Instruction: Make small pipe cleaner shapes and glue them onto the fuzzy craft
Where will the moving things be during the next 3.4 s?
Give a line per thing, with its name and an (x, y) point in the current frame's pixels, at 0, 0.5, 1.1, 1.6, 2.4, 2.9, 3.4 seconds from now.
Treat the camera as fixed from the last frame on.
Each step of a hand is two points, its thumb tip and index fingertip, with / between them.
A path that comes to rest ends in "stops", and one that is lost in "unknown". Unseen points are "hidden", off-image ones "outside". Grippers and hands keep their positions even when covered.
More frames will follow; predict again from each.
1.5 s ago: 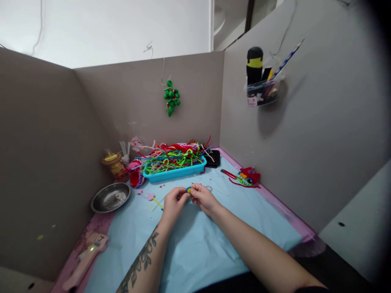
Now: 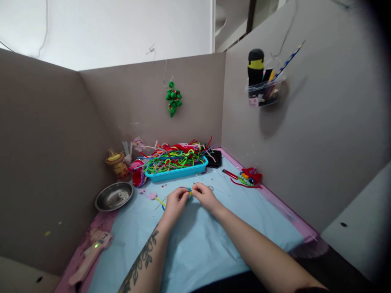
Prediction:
blue pipe cleaner with yellow tip: (190, 191) (191, 190) (190, 191) (189, 190) (188, 193) (188, 191) (176, 189)

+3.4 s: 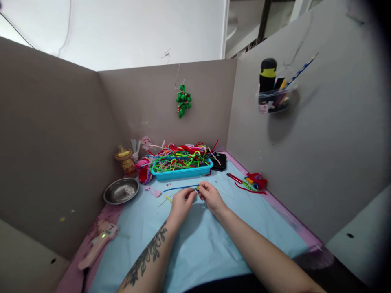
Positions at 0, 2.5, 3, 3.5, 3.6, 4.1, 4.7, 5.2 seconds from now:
blue pipe cleaner with yellow tip: (181, 188) (180, 185) (181, 183) (186, 180) (186, 181) (188, 176) (185, 180) (186, 180)

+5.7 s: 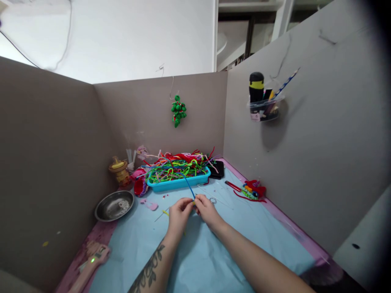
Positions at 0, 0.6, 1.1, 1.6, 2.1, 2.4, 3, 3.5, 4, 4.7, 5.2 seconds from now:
blue pipe cleaner with yellow tip: (190, 187) (191, 189) (191, 190) (190, 189) (184, 186) (180, 185) (179, 186) (178, 185) (178, 185) (197, 185) (196, 185)
small silver scissors: (211, 199) (211, 199) (211, 199) (211, 199) (211, 199) (204, 199) (207, 214) (206, 210) (204, 204) (192, 203) (199, 200)
left hand: (193, 204)/(193, 201) (191, 205)/(192, 205) (191, 206)/(193, 202) (191, 208)/(196, 203) (189, 205)/(191, 198) (186, 201)/(187, 195) (184, 201)/(186, 194) (183, 201)/(186, 194) (183, 200)/(186, 194) (189, 205)/(180, 186) (193, 204)/(191, 203)
right hand: (194, 199)/(196, 204) (194, 203)/(196, 207) (195, 204)/(196, 207) (194, 205)/(195, 207) (208, 192)/(207, 194) (213, 201)/(212, 201) (213, 205)/(210, 205) (218, 215)/(219, 212) (216, 206)/(214, 207) (193, 206)/(196, 199) (193, 204)/(200, 201)

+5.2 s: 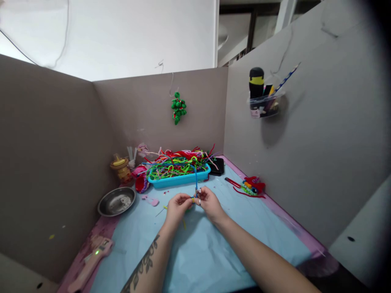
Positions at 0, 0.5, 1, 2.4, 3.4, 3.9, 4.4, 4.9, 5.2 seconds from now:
blue pipe cleaner with yellow tip: (196, 181) (195, 181) (190, 187) (199, 182) (198, 181) (198, 181) (197, 181) (185, 178) (183, 174)
small silver scissors: (197, 195) (194, 196) (192, 199) (195, 194) (196, 194) (194, 193) (194, 193) (199, 196) (191, 211)
left hand: (193, 199)/(190, 199) (192, 201)/(191, 201) (193, 207)/(194, 207) (193, 204)/(192, 207) (194, 204)/(195, 199) (193, 204)/(196, 201) (194, 206)/(195, 202) (184, 195)/(181, 192) (179, 194)/(179, 190)
right hand: (193, 200)/(200, 196) (193, 201)/(200, 196) (193, 205)/(199, 198) (195, 201)/(200, 195) (196, 202)/(200, 195) (195, 201)/(200, 194) (195, 201)/(200, 195) (192, 202)/(196, 199) (189, 218)/(198, 221)

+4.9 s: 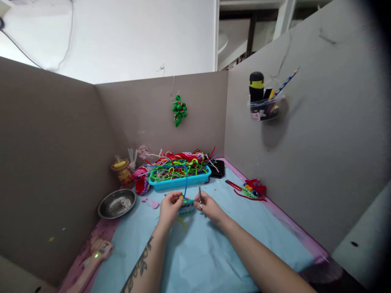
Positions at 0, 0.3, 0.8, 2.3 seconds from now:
blue pipe cleaner with yellow tip: (186, 181) (184, 176) (193, 178) (191, 190)
small silver scissors: (200, 199) (193, 213) (192, 211) (192, 207)
right hand: (193, 204)/(197, 202) (190, 220)/(199, 224) (190, 220)/(198, 225) (191, 217)/(196, 222)

